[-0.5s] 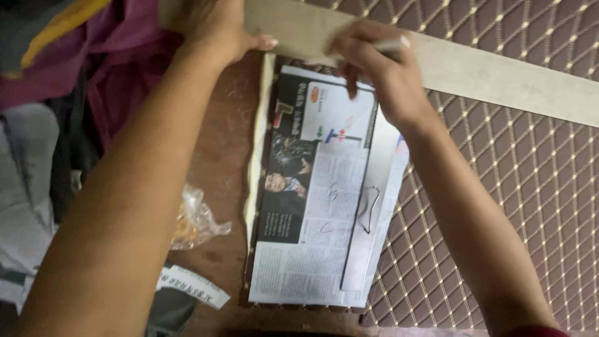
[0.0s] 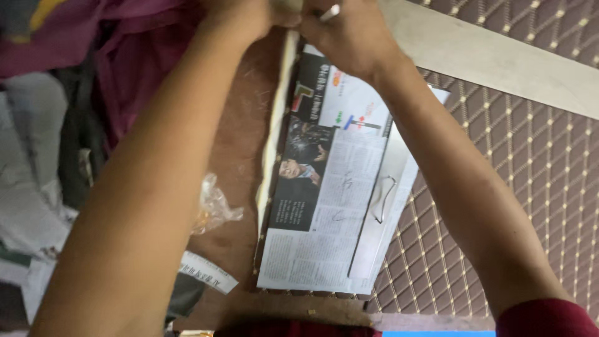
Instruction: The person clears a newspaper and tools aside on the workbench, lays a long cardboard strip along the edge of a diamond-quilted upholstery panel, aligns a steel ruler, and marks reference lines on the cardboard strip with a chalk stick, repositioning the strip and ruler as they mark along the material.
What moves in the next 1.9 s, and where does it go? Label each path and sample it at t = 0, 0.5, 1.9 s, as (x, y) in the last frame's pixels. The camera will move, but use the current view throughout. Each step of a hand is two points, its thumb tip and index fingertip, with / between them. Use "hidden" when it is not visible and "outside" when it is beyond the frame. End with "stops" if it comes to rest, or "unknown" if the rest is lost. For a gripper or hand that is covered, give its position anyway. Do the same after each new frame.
white chalk stick: (328, 14) (487, 69) outside
long steel ruler: (459, 51) (443, 47) (531, 173)
left hand: (290, 19)/(267, 2) (281, 20)/outside outside/(353, 329)
right hand: (306, 23)/(311, 19) (472, 67)/(460, 70) outside

